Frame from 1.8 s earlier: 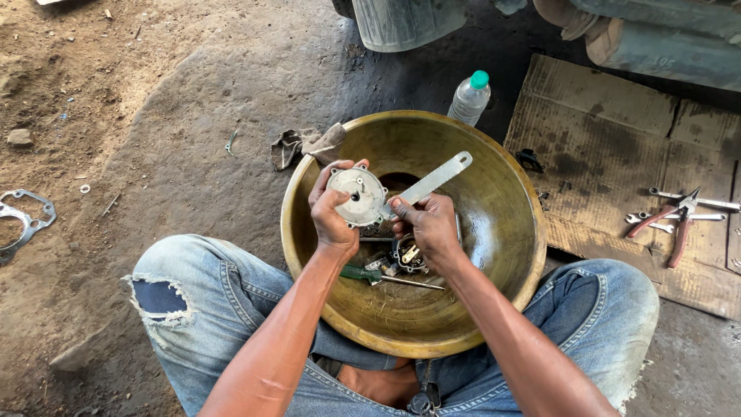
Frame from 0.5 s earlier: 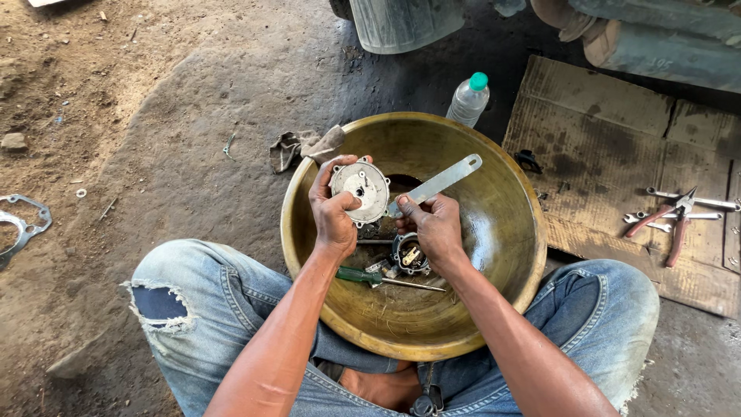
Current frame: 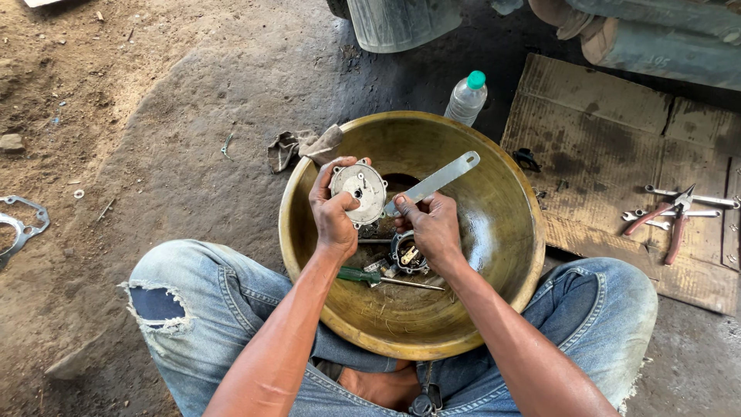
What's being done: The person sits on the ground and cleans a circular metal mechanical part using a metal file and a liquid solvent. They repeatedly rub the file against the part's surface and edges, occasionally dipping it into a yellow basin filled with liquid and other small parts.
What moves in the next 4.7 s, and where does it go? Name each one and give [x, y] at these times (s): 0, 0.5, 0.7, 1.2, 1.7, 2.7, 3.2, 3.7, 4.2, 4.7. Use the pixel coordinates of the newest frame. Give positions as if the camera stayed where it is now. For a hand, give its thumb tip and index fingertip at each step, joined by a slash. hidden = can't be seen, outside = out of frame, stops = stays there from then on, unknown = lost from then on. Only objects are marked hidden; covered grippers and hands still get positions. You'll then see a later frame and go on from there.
round metal cover plate: [358, 193] [355, 196] [368, 209] [389, 227] [386, 233] [386, 234] [384, 233] [383, 233] [385, 233] [392, 231]
flat metal file blade: [432, 183] [455, 176] [451, 180] [437, 180] [415, 185] [423, 185] [420, 181] [417, 183] [419, 182] [433, 175]
left hand: [351, 204]/[351, 162] [337, 189]/[353, 158] [338, 181]/[382, 168] [380, 185]/[403, 195] [383, 193]/[398, 200] [386, 195]/[402, 197] [384, 194]/[399, 199] [385, 192]/[400, 195] [386, 192]/[401, 192] [385, 191]/[397, 198]
right hand: [399, 198]/[395, 202] [419, 188]/[415, 187] [413, 195]/[415, 184] [400, 193]/[398, 187] [380, 211]/[379, 207] [386, 205]/[384, 205] [384, 201]/[382, 204] [382, 206]/[382, 203] [383, 207]/[384, 204] [394, 196]/[393, 197]

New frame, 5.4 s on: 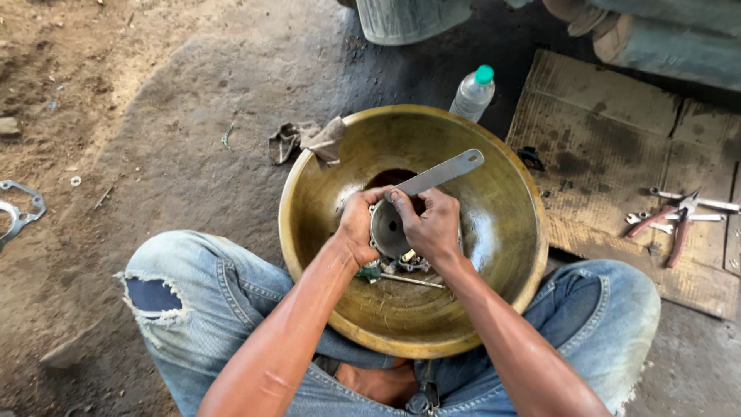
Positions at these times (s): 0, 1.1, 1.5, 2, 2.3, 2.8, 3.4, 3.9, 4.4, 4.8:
flat metal file blade: [434, 176] [426, 179] [434, 177] [435, 177] [427, 178] [446, 175] [437, 176] [439, 174] [418, 182] [422, 183]
right hand: [395, 194]/[399, 191] [389, 208]/[387, 207] [395, 199]/[392, 195] [398, 202]/[394, 200] [389, 207]/[388, 199] [402, 190]/[400, 190] [395, 192]/[395, 191] [398, 191]/[401, 200] [381, 209]/[381, 205] [383, 207]/[386, 203]

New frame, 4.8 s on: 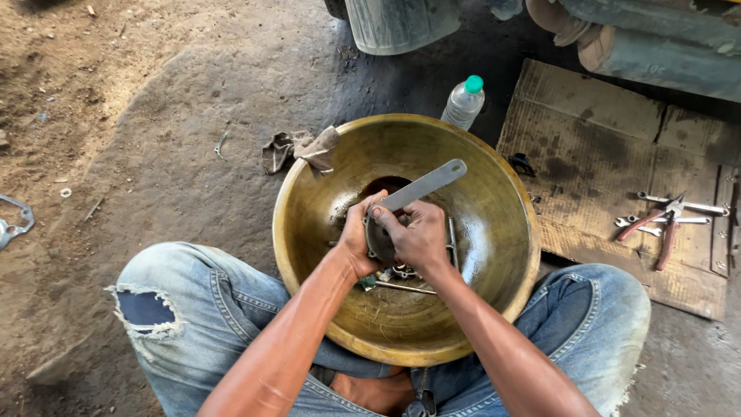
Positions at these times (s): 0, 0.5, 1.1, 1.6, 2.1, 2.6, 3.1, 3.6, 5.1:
flat metal file blade: [418, 189] [430, 186] [429, 184] [469, 177] [450, 195] [437, 186] [428, 187] [424, 183] [419, 189]
left hand: [383, 192]/[403, 209] [384, 195]/[404, 213] [383, 198]/[406, 215] [380, 191]/[418, 207] [370, 184]/[411, 215] [380, 188]/[407, 221] [383, 195]/[396, 208] [390, 196]/[386, 215] [387, 194]/[401, 210]
right hand: [380, 213]/[382, 209] [389, 201]/[391, 203] [392, 201]/[391, 199] [424, 187]/[424, 185] [400, 210]/[405, 206] [394, 208]/[398, 206] [389, 205]/[389, 205] [387, 212]/[384, 212] [383, 206]/[382, 208]

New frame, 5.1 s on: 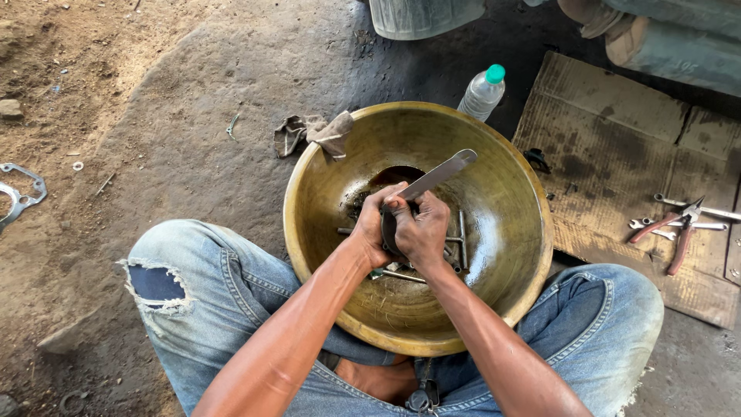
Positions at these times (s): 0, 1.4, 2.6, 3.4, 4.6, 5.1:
flat metal file blade: [431, 178] [435, 175] [446, 170] [416, 174] [428, 190] [432, 193]
left hand: [398, 182]/[411, 200] [398, 183]/[407, 199] [395, 176]/[421, 192] [391, 194]/[410, 196] [396, 209]/[380, 219] [394, 206]/[380, 217]
right hand: [393, 194]/[392, 197] [390, 195]/[390, 197] [403, 197]/[409, 180] [412, 167]/[400, 151] [445, 164]/[423, 201] [447, 167]/[426, 204]

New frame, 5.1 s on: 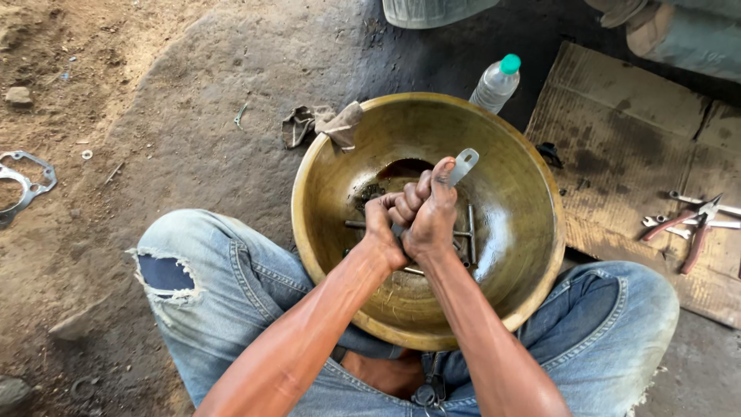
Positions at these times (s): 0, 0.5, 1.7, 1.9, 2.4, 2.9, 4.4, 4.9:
round metal cover plate: [399, 232] [403, 224] [397, 228] [401, 223] [393, 225] [379, 182] hidden [405, 218]
flat metal file blade: [440, 189] [444, 182] [436, 183] [440, 173] [429, 182] [467, 170] [490, 165] [450, 172]
left hand: [401, 202]/[386, 212] [399, 184]/[406, 191] [402, 183]/[385, 198] [398, 181]/[400, 189] [394, 183]/[375, 198] [339, 149]/[375, 145] [389, 170]/[400, 195] [406, 173]/[427, 198]
right hand: [457, 163]/[434, 200] [473, 153]/[443, 188] [448, 156]/[427, 197] [464, 140]/[438, 182] [423, 159]/[417, 185] [498, 138]/[471, 171] [461, 165]/[454, 158] [413, 184]/[408, 187]

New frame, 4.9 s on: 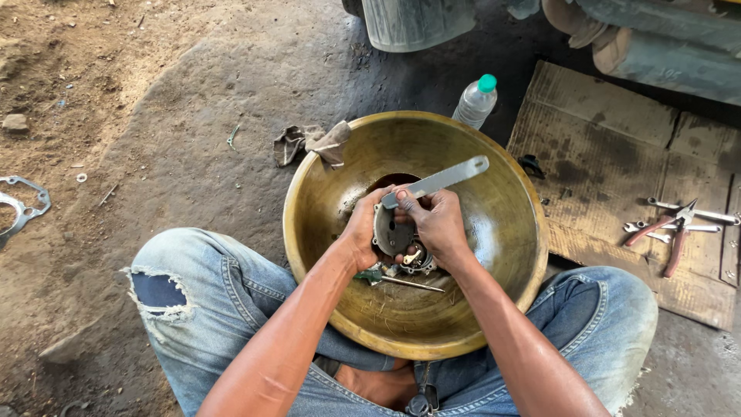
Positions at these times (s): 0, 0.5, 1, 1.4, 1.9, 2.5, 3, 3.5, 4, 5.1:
flat metal file blade: [435, 182] [433, 179] [436, 179] [422, 187] [437, 173] [436, 171] [440, 166] [433, 168] [433, 177] [427, 184]
left hand: [393, 184]/[413, 207] [397, 194]/[414, 217] [398, 199]/[417, 225] [399, 192]/[403, 217] [397, 186]/[412, 215] [391, 179]/[405, 199] [389, 179]/[414, 186] [386, 182]/[406, 185] [393, 188]/[412, 195] [396, 194]/[413, 220]
right hand: [401, 195]/[396, 198] [394, 201]/[394, 201] [397, 209]/[397, 206] [393, 216]/[389, 214] [396, 197]/[396, 195] [398, 198]/[396, 201] [399, 196]/[396, 195] [396, 200]/[395, 198] [405, 206]/[397, 200] [391, 207]/[391, 207]

